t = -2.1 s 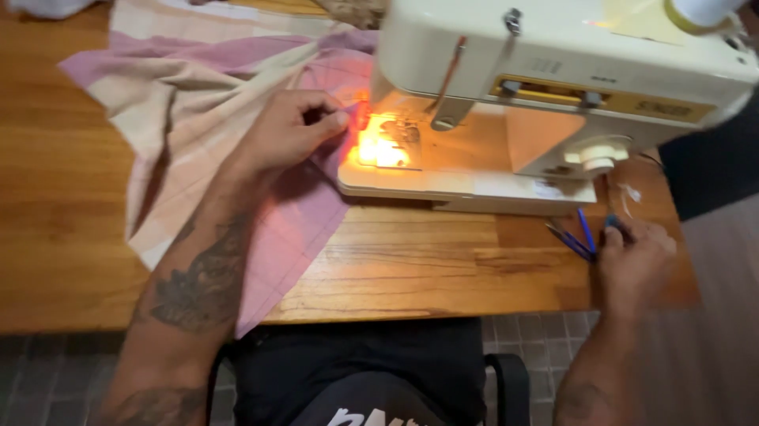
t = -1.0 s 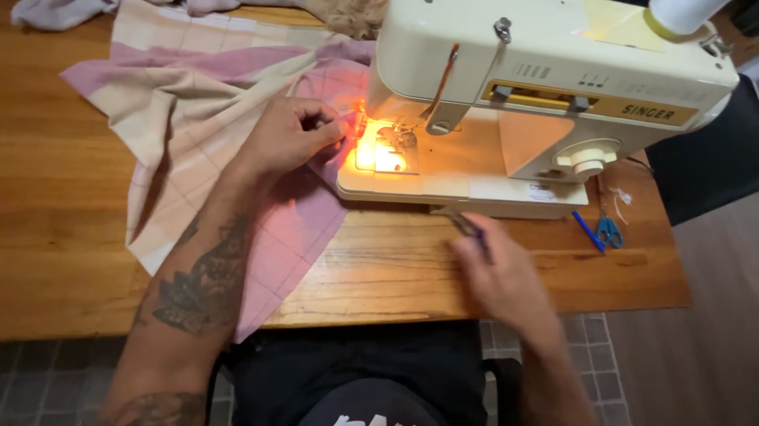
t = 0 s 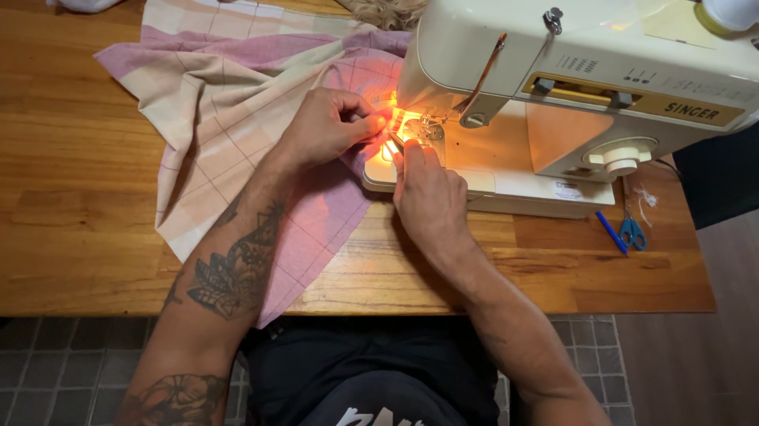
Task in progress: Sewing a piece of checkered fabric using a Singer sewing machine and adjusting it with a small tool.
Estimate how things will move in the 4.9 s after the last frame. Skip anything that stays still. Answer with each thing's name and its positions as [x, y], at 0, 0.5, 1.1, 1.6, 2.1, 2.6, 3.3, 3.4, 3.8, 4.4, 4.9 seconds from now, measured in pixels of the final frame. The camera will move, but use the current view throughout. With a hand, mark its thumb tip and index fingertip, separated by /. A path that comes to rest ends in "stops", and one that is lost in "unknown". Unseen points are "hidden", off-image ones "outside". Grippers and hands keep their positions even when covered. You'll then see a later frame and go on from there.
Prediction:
pink and cream checkered fabric: [249, 128] [244, 123] [239, 124] [266, 138] [264, 146] [265, 149] [263, 154] [258, 154] [246, 158] [249, 151] [255, 154]
purple thread snips: [396, 143] [399, 211] [409, 175] [355, 148] [370, 273] [346, 161] [380, 263] [370, 322] [283, 134] [378, 245] [578, 286]
left hand: [377, 124]/[377, 128] [350, 105]/[349, 111] [331, 108]/[341, 108] [280, 82]/[293, 77] [206, 39]/[194, 47] [192, 41]/[190, 43] [188, 36]/[198, 48] [188, 37]/[196, 48] [190, 43]/[197, 54] [191, 49]/[194, 60] [176, 48]/[187, 61]
right hand: [397, 157]/[408, 152] [396, 223]/[410, 190] [402, 184]/[410, 164] [372, 158]/[372, 150] [359, 277]/[355, 281] [329, 161]/[336, 137] [348, 251]/[350, 270] [346, 311]/[353, 318] [274, 132]/[271, 108] [362, 216]/[369, 215] [563, 272]/[572, 275]

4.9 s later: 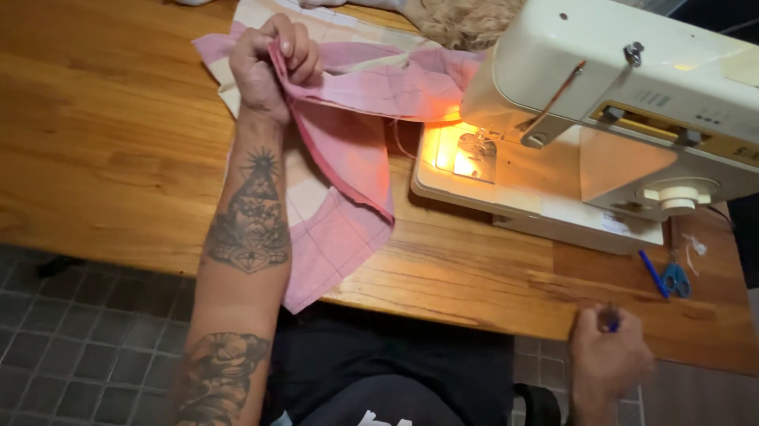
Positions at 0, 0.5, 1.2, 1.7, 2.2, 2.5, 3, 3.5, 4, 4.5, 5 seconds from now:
pink and cream checkered fabric: [320, 142] [307, 135] [314, 143] [276, 169] [256, 240] [278, 264] [307, 282] [349, 307] [381, 273] stops
purple thread snips: [610, 319] [571, 300] [567, 279] [575, 284] stops
left hand: [273, 38]/[279, 50] [406, 148]/[420, 121] [316, 172]/[275, 120] [252, 256]/[230, 246] [265, 417]/[272, 401] [309, 148]/[302, 125] [358, 175]/[348, 168] [430, 245]/[431, 223] [465, 149]/[458, 141] [463, 152]/[447, 136] [469, 123]/[462, 119]
right hand: [595, 303]/[604, 307] [568, 285]/[576, 287] [579, 286]/[582, 268] [463, 255]/[468, 230] [389, 233]/[396, 245] [406, 312]/[412, 328] [435, 389]/[459, 371] [460, 235]/[453, 216] [499, 159]/[501, 157] [496, 162]/[503, 161] [501, 161]/[505, 165]

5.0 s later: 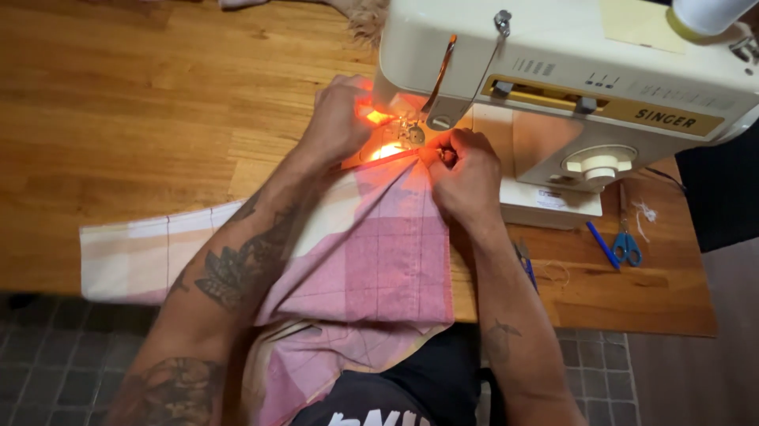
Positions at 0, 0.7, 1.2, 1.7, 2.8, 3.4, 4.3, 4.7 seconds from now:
pink and cream checkered fabric: [320, 278] [317, 279] [318, 274] [305, 253] [280, 234] [270, 226] [275, 226] [277, 228]
left hand: [394, 117]/[388, 113] [402, 128]/[400, 111] [357, 179]/[319, 149] [310, 134]/[298, 137] [433, 223]/[417, 154] [429, 227]/[415, 151] stops
right hand: [427, 153]/[433, 157] [427, 153]/[435, 159] [424, 153]/[431, 151] [429, 142]/[437, 139] [433, 141]/[446, 154] [445, 126]/[449, 133] [453, 123]/[457, 135] [458, 135]/[470, 151]

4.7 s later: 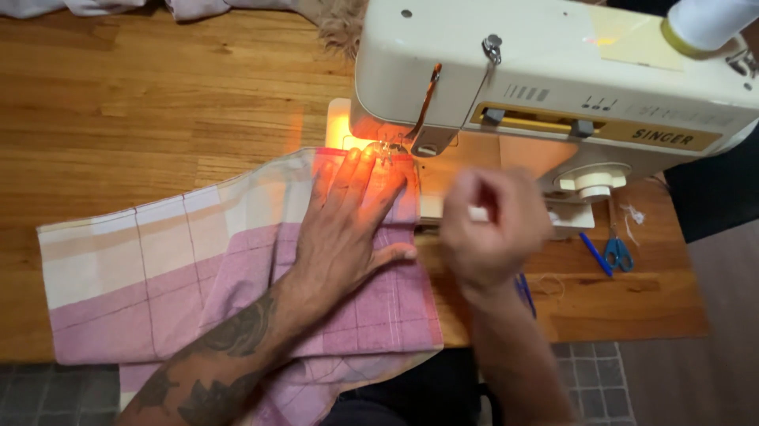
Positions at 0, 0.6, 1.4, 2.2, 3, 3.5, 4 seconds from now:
pink and cream checkered fabric: [255, 272] [256, 275] [254, 273] [266, 309] [270, 288] [243, 295] [211, 287]
left hand: [419, 257]/[404, 175] [421, 259]/[402, 174] [422, 260]/[403, 177] [348, 246]/[314, 186] outside/[179, 404] [84, 367]/[108, 352] outside
right hand: [448, 163]/[461, 178] [496, 113]/[513, 122] [499, 117]/[514, 131] [402, 222]/[407, 207] [358, 409]/[376, 383] [386, 382]/[381, 385] [305, 424]/[325, 422]

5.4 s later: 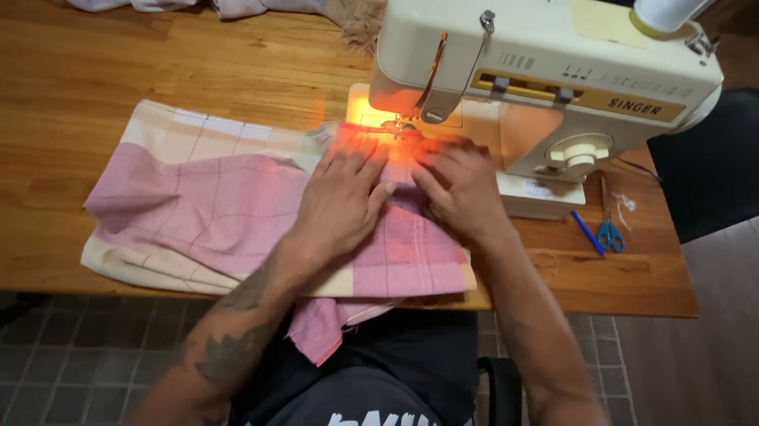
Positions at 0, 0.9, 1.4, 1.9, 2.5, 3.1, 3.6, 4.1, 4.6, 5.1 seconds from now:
pink and cream checkered fabric: [273, 219] [277, 213] [274, 216] [277, 213] [275, 210] [275, 204] [276, 203] [276, 201] [275, 201] [271, 188]
left hand: [390, 189]/[387, 155] [394, 177]/[379, 145] [395, 176]/[380, 145] [388, 168]/[379, 137] [388, 165]/[380, 133] [390, 166]/[380, 130] [391, 163]/[383, 135] [388, 158]/[382, 129] [389, 147]/[382, 122] [372, 148]/[380, 119]
right hand: [410, 172]/[417, 159] [412, 174]/[416, 158] [409, 173]/[411, 155] [415, 169]/[420, 159] [415, 171]/[414, 158] [412, 176]/[414, 160] [410, 177]/[411, 158] [410, 179]/[411, 158] [411, 177]/[413, 156] [490, 173]/[664, 179]

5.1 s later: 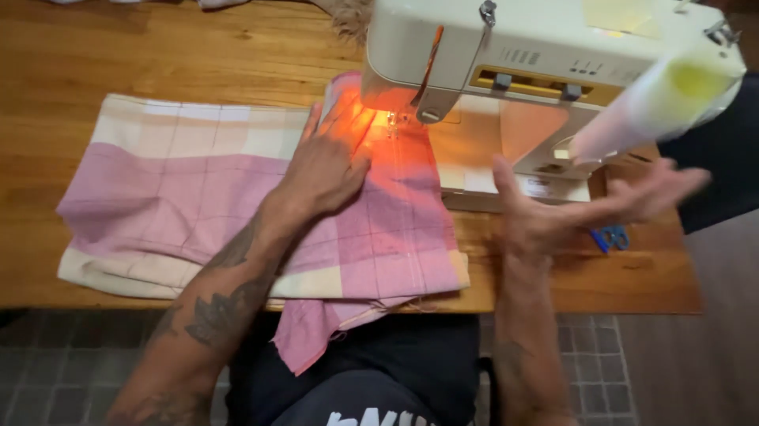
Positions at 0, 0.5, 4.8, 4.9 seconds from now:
pink and cream checkered fabric: [261, 201] [257, 210] [246, 213] [246, 213]
white thread spool: [650, 109] [388, 213] hidden [678, 12]
left hand: [367, 157]/[375, 125] [354, 158]/[360, 105] [613, 70]/[591, 58] [583, 107]/[601, 34]
right hand: [492, 184]/[681, 196] [381, 244]/[397, 209] unknown

